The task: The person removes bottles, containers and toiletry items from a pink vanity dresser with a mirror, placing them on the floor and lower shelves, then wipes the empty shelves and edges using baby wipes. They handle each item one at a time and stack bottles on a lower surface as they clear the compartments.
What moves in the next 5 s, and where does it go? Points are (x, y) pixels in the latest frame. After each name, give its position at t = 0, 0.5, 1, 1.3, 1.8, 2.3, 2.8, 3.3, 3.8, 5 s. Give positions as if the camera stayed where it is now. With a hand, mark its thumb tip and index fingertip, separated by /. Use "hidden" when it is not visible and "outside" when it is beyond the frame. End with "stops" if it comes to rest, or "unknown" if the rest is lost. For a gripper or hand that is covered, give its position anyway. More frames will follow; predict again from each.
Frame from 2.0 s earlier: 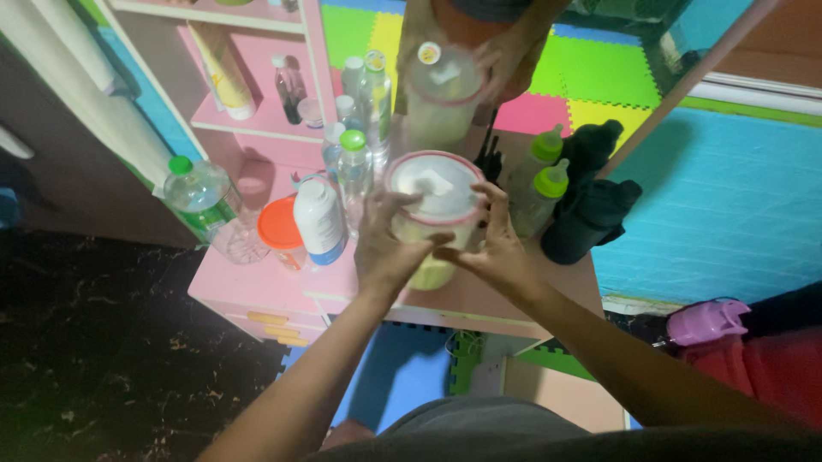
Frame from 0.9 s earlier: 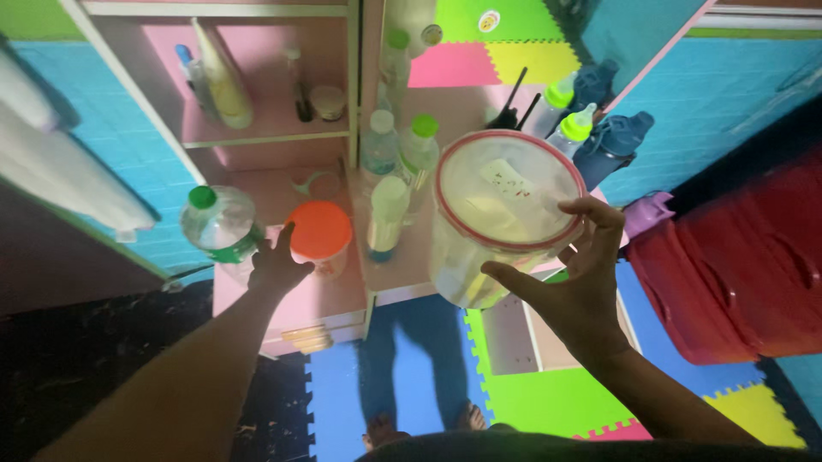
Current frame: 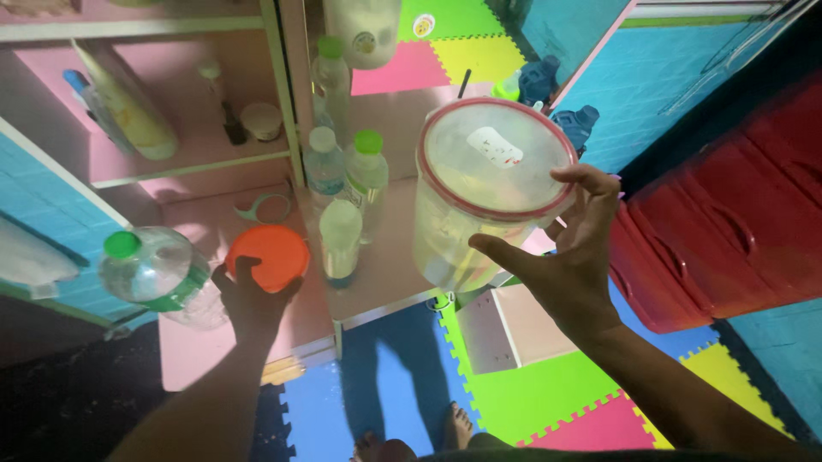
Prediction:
clear container with pink-rimmed lid: (485, 190) (573, 227) outside outside (712, 312) (615, 325) (599, 330) (603, 327) (573, 324) (595, 317)
jar with orange lid: (268, 263) (241, 348) (521, 223) outside (804, 250) (669, 290) (659, 301) (667, 293) (678, 291) (678, 291)
left hand: (302, 276)/(252, 252) (277, 358)/(211, 337) (462, 228)/(307, 212) (764, 153)/(651, 118) (741, 246)/(707, 207) (645, 298)/(617, 254) (633, 319)/(607, 273) (628, 314)/(611, 271) (547, 280)/(541, 295) (442, 388)/(430, 396)
right hand: (478, 245)/(553, 174) (509, 261)/(592, 195) (718, 275)/(815, 208) (739, 288)/(808, 234) (645, 307)/(695, 282) (577, 316)/(615, 301) (567, 328)/(602, 307) (609, 331)/(628, 308) (593, 314)/(582, 313) (616, 392)/(607, 398)

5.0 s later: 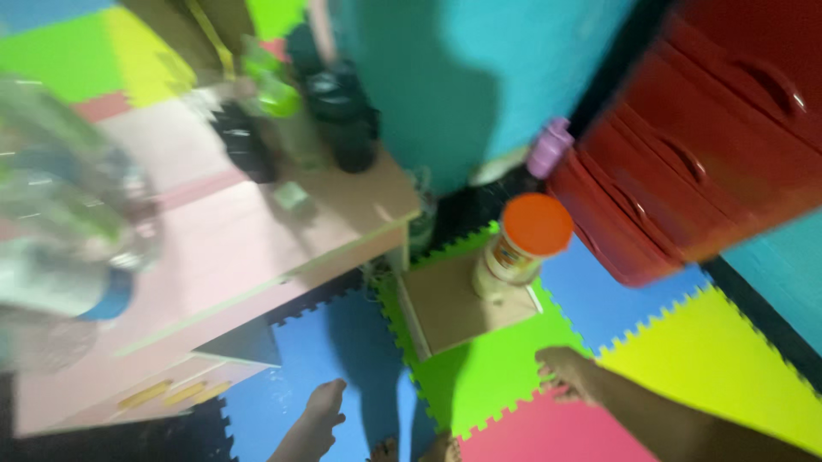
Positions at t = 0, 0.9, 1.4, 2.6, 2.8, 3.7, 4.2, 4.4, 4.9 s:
dark blue tumbler: (344, 118) (367, 126) (481, 241) (462, 295) stops
baby bottle with green collar: (290, 122) (336, 130) (350, 134) (451, 244) (480, 251) (579, 213) (582, 191) (617, 204) (612, 257)
large water bottle with blue label: hidden hidden hidden hidden hidden hidden (405, 93) (453, 102) (431, 286)
left hand: (346, 374)/(344, 382) (313, 98)/(265, 40) (337, 131)/(289, 96) (454, 252)/(431, 217) (449, 222)/(434, 199) (410, 18)/outside (427, 55)/(437, 27) (465, 68)/(455, 23) (440, 253)/(419, 220)
right hand: (533, 354)/(531, 361) (322, 136)/(317, 61) (470, 234)/(495, 190) (443, 285)/(441, 235) (456, 262)/(466, 227) (551, 213)/(588, 174) (556, 192)/(605, 150) (590, 202)/(635, 163) (602, 255)/(618, 223)

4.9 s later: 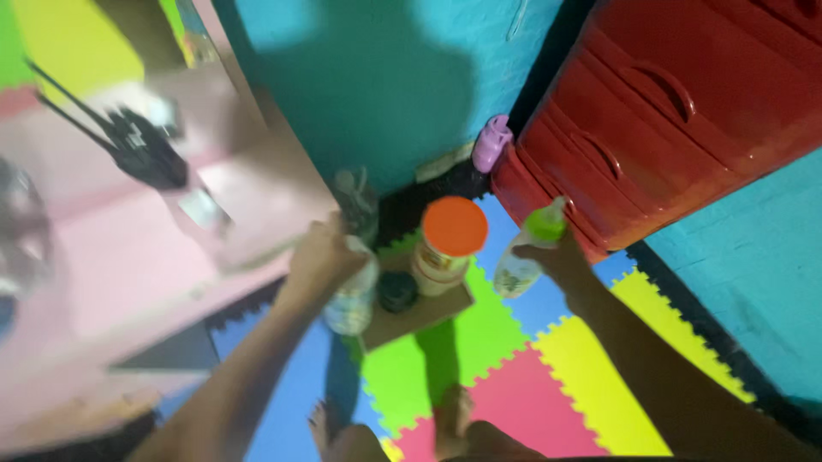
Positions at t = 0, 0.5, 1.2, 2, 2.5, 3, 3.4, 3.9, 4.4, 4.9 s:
baby bottle with green collar: (529, 252) (501, 288) (458, 295) stops
large water bottle with blue label: (351, 289) (356, 282) (356, 279) (363, 274) stops
small white charger: (199, 207) (199, 207) (199, 207) (199, 207) (199, 207) (185, 212) (74, 211) hidden hidden hidden
left hand: (361, 255)/(339, 223) (356, 279)/(335, 263) (363, 269)/(341, 247) (317, 368)/(283, 353) (86, 321)/(16, 338) outside outside (11, 283)/outside outside outside
right hand: (516, 251)/(532, 220) (489, 297)/(494, 259) (444, 305)/(451, 260) (484, 319)/(479, 318) (253, 220)/(250, 193) (235, 222)/(207, 195) (97, 184)/(120, 180) outside outside outside

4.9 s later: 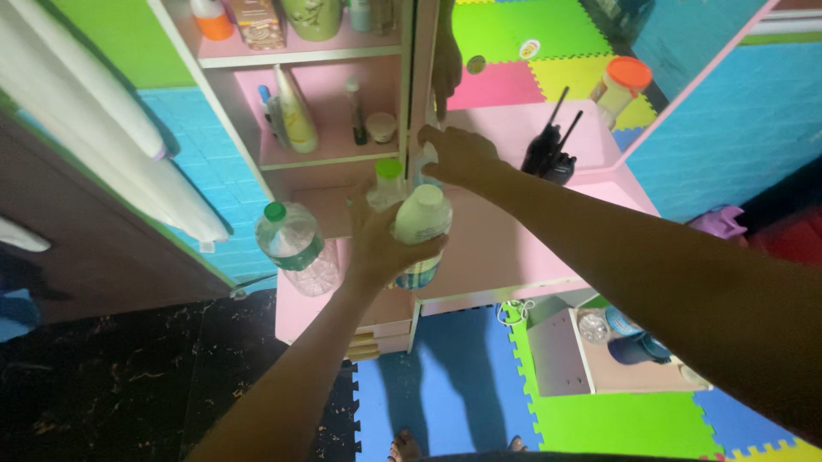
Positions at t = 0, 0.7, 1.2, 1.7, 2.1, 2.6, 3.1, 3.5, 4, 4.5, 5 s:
white bottle with blue base: (420, 235) (593, 339) (642, 394) (644, 391) (631, 399) (671, 397) (821, 291) (810, 286) (797, 294) outside outside
slim clear bottle with lime cap: (387, 190) (587, 297) (652, 360) (651, 360) (648, 366) stops
small water bottle with white cap: (430, 157) (652, 338) (700, 393) (687, 384) (678, 381) (683, 379) stops
small white charger: hidden hidden hidden hidden hidden hidden hidden hidden hidden (606, 276) (576, 289)
wide pink vanity drawer: (540, 293) (540, 293) (540, 293) (540, 293) (540, 293) (540, 293) (540, 293) (540, 293) (540, 293) (529, 292) (488, 321)
left hand: (442, 245)/(426, 205) (606, 375)/(603, 326) (649, 425)/(660, 383) (661, 416)/(665, 380) (644, 423)/(646, 388) (689, 419)/(683, 376) (697, 459)/(671, 398) outside (504, 287)/(509, 315) (487, 276)/(506, 251) (451, 359)/(469, 320)
right hand: (424, 173)/(422, 144) (670, 316)/(687, 294) (697, 384)/(719, 376) (684, 375)/(704, 367) (678, 372)/(707, 354) (686, 415)/(698, 373) outside outside outside (632, 288)/(609, 266) (595, 307)/(590, 276)

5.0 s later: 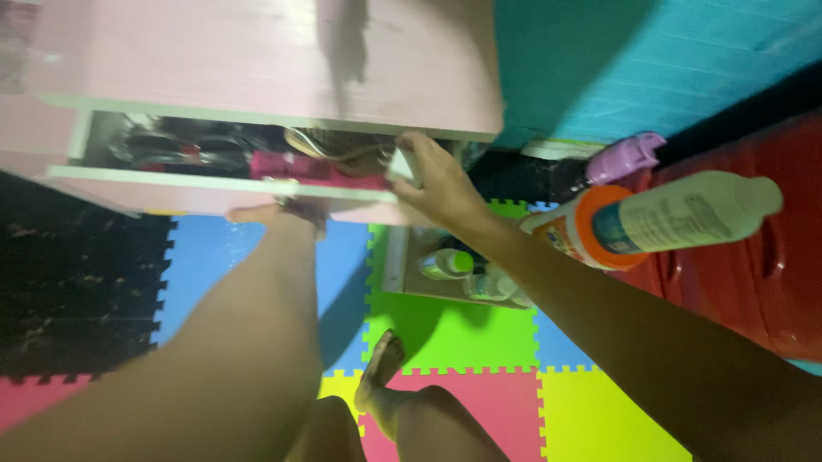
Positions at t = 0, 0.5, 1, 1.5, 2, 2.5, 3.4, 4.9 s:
wide pink vanity drawer: (270, 177) (276, 182) (281, 152) (299, 149) stops
black walkie-talkie: outside outside outside (410, 125) (429, 322) (471, 306) (466, 283) hidden
left hand: (228, 217)/(280, 181) (235, 202)/(294, 170) (237, 156)/(309, 136) (354, 175)/(388, 184) (412, 314)/(421, 309) (442, 294)/(429, 256) (430, 312)/(418, 306) outside

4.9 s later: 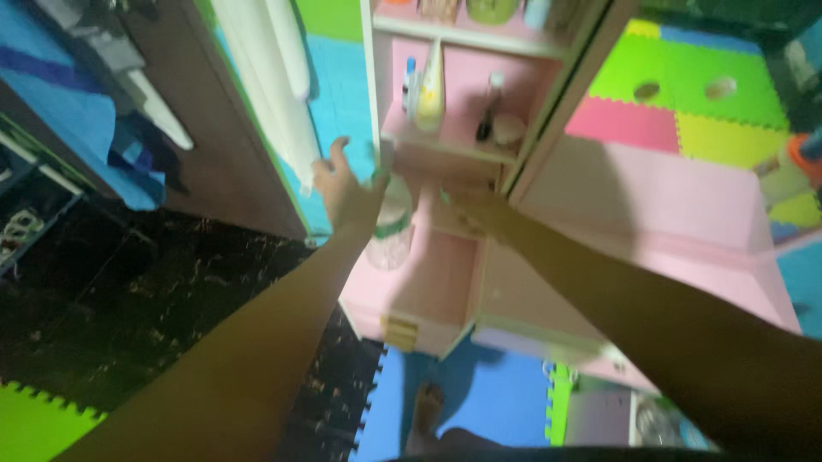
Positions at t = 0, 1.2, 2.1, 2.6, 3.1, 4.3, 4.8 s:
large soda bottle with green label: (390, 221) (416, 311) outside outside (572, 424) stops
light blue ring handle: (448, 198) (522, 277) (613, 392) (655, 445) (637, 427) (659, 428) outside
left hand: (388, 174)/(350, 141) (438, 299)/(418, 277) outside/(698, 449) (661, 338)/(659, 314) unknown
right hand: (436, 201)/(435, 193) (505, 290)/(499, 278) outside (604, 461)/(617, 450) (586, 416)/(597, 405) (660, 432)/(662, 421) (682, 453)/(680, 440)

